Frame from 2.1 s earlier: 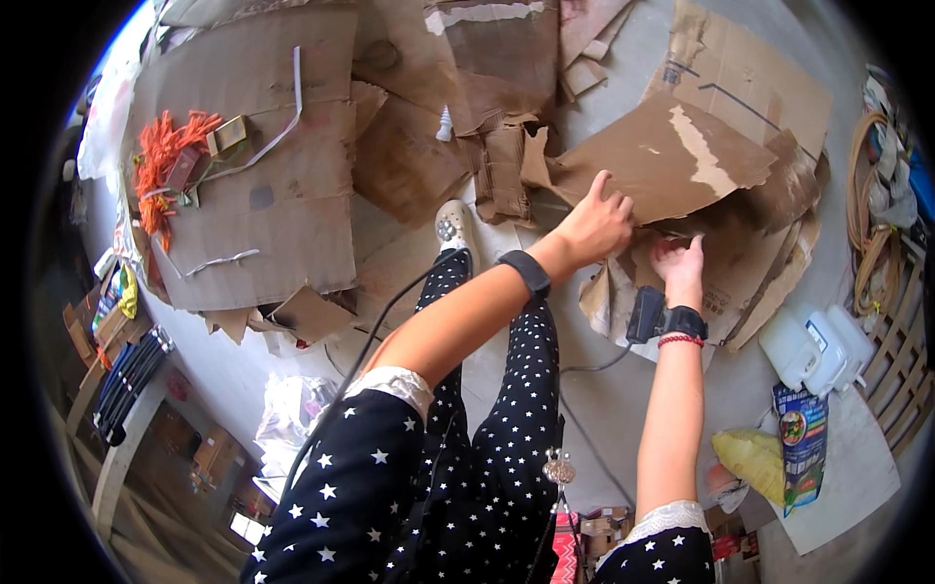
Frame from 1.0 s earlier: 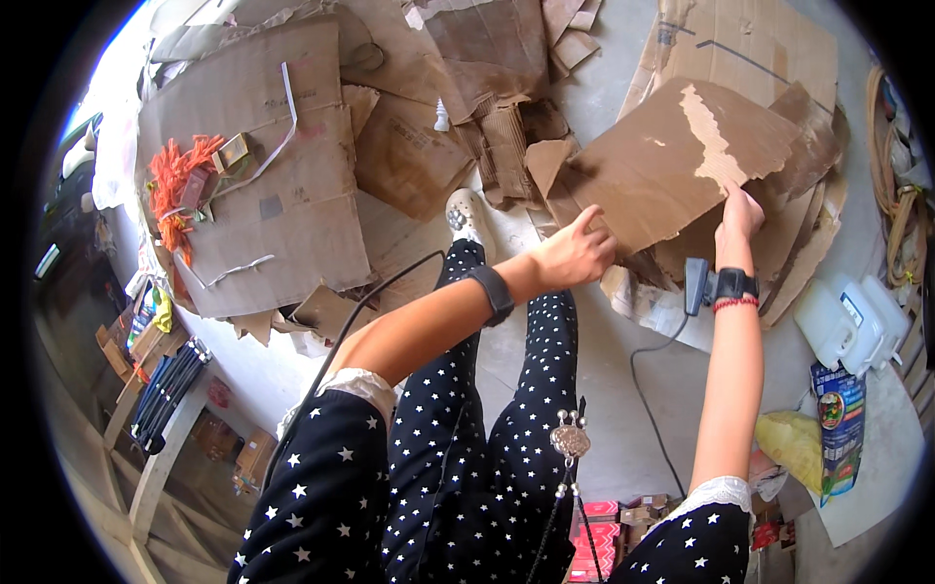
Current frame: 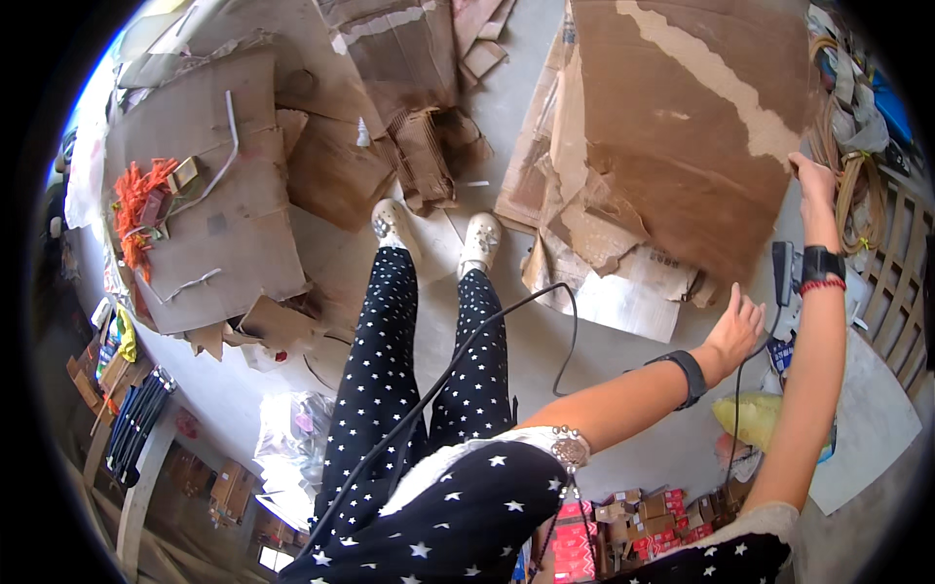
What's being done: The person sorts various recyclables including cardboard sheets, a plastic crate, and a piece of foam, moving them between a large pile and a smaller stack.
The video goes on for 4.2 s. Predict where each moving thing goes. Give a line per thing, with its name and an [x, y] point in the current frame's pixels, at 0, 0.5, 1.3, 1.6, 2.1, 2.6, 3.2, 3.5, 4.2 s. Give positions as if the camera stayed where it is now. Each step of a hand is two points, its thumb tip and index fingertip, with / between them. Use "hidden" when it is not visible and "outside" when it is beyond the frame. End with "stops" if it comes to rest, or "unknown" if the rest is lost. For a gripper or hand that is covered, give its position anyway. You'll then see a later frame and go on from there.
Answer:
brown cardboard sheet with diagonal torn streak: [694, 131] [634, 117] stops
left hand: [737, 334]/[752, 309] [515, 253]/[513, 239] [355, 206]/[353, 193] [326, 215]/[318, 196] [236, 279]/[213, 256] [197, 350]/[170, 334] [191, 360]/[164, 347] [195, 366]/[171, 354] [202, 371]/[188, 360]
right hand: [788, 149]/[795, 160] [715, 189]/[725, 198] [528, 196]/[532, 189] [481, 197]/[485, 195] [492, 267]/[500, 263] [556, 345]/[565, 335] [631, 389]/[635, 379] [643, 391]/[645, 383] [604, 375]/[609, 365]

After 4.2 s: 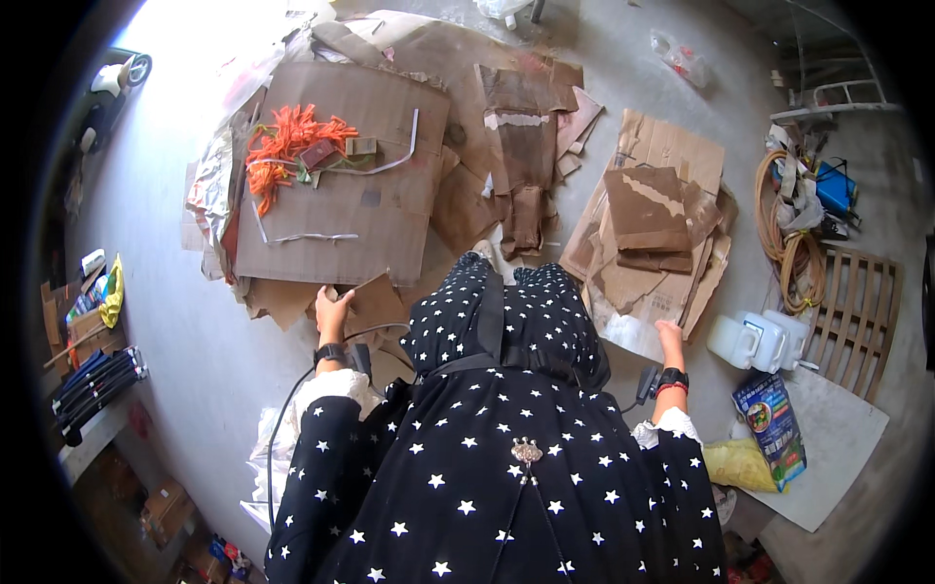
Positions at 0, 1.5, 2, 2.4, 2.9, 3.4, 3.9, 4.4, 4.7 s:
left hand: [352, 292]/[324, 284] [374, 246]/[350, 225] [373, 252]/[346, 230] [375, 256]/[351, 239] [420, 227]/[402, 209] [485, 167]/[474, 158] [492, 158]/[485, 161] [497, 156]/[492, 160] [518, 146]/[511, 148]
right hand: [656, 323]/[656, 322] [632, 327]/[632, 328] [630, 315]/[628, 316] [629, 318]/[626, 319] [646, 301]/[647, 302] [578, 199]/[579, 200] [553, 171]/[554, 171] [554, 167]/[556, 168] [573, 160]/[577, 162]

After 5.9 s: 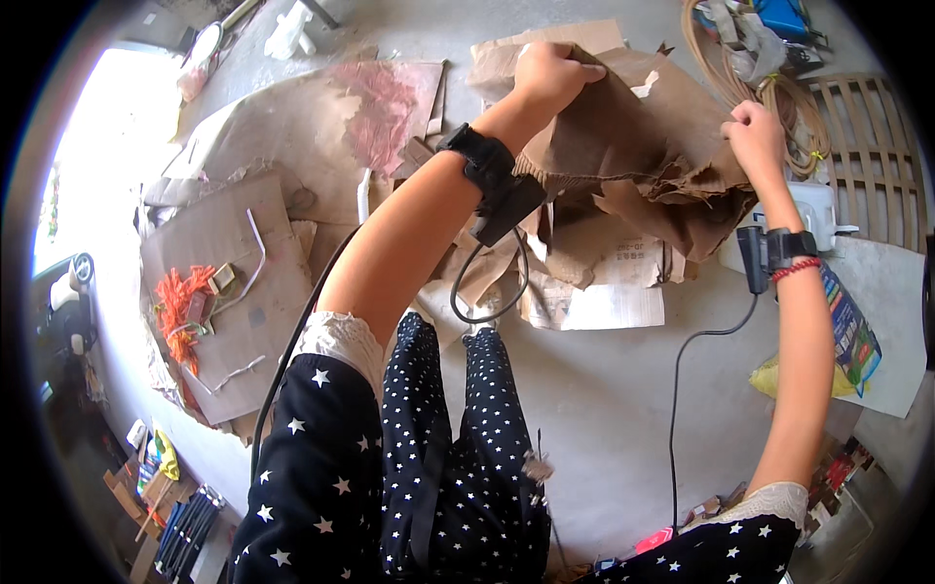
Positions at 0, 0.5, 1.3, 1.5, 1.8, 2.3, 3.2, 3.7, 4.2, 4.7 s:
long damp cardboard with white torn stripe: [636, 131] [722, 100] [650, 117] [580, 154] stops
crumpled brown paper sheet: [446, 263] [446, 263] [446, 263] [446, 263] [446, 263] [446, 263] [461, 247] [465, 261] [603, 248] [626, 198]
left hand: [598, 70]/[582, 68] [707, 10]/[699, 10] [606, 98]/[595, 98] [557, 200]/[535, 181] [466, 254]/[458, 233] [464, 276]/[456, 262] [413, 272]/[406, 271] [426, 252]/[420, 250] [545, 219]/[538, 214] [561, 260]/[542, 242]
right hand: [729, 123]/[737, 122] [828, 94]/[831, 97] [749, 122]/[758, 127] [668, 193]/[681, 193] [619, 236]/[624, 236] [577, 277]/[579, 278] [497, 277]/[500, 280] [510, 278]/[512, 280] [692, 258]/[696, 262] [716, 271]/[721, 274]

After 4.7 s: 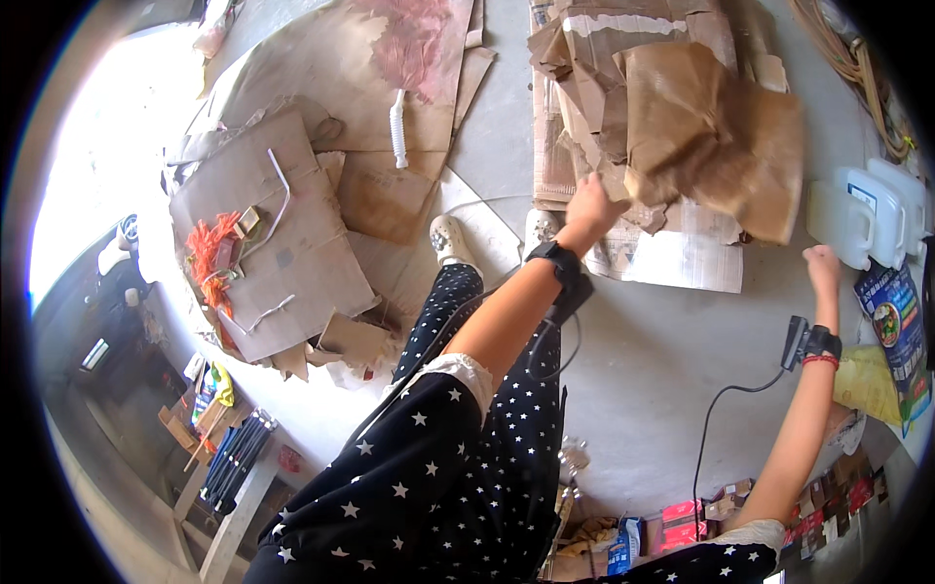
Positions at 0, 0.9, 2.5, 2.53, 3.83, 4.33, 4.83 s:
crumpled brown paper sheet: [709, 134] [675, 106] stops
large cardboard sheet with pink stain: [343, 66] [343, 66] [454, 122] [453, 120] [276, 50] [257, 38] outside
left hand: [620, 203]/[597, 178] [436, 215]/[434, 206] [435, 146]/[439, 152] [435, 145]/[439, 151] [267, 89]/[289, 84] [162, 27]/[169, 22] unknown
right hand: [810, 251]/[814, 256] [604, 219]/[608, 213] [460, 114]/[466, 117] [460, 115]/[466, 117] [300, 12]/[302, 10] unknown

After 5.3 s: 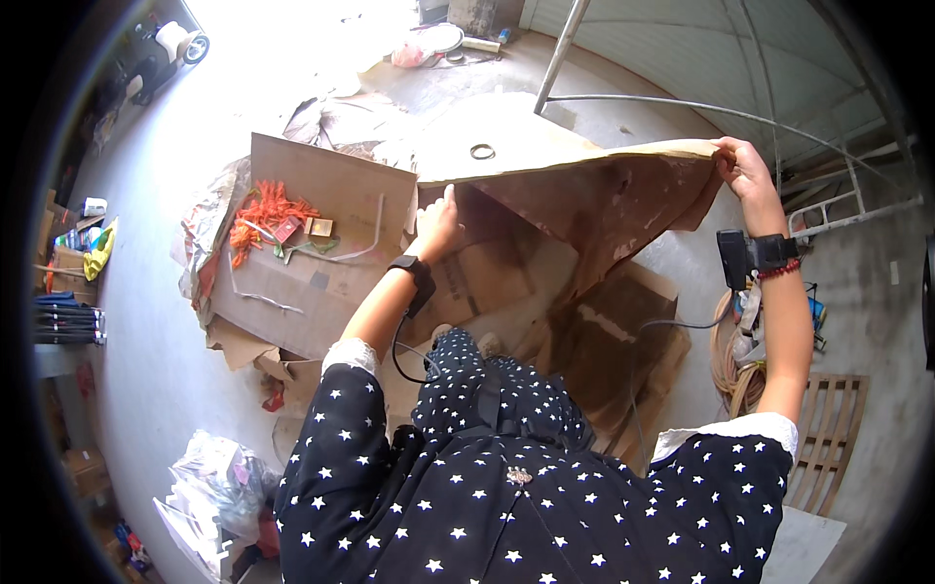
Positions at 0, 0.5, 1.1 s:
large cardboard sheet with pink stain: [533, 161] [567, 162] [602, 130]
left hand: [461, 229]/[449, 186] [486, 190]/[483, 179] [529, 64]/[529, 68]
right hand: [716, 138]/[719, 140] [755, 171]/[753, 171] [802, 172]/[795, 170]

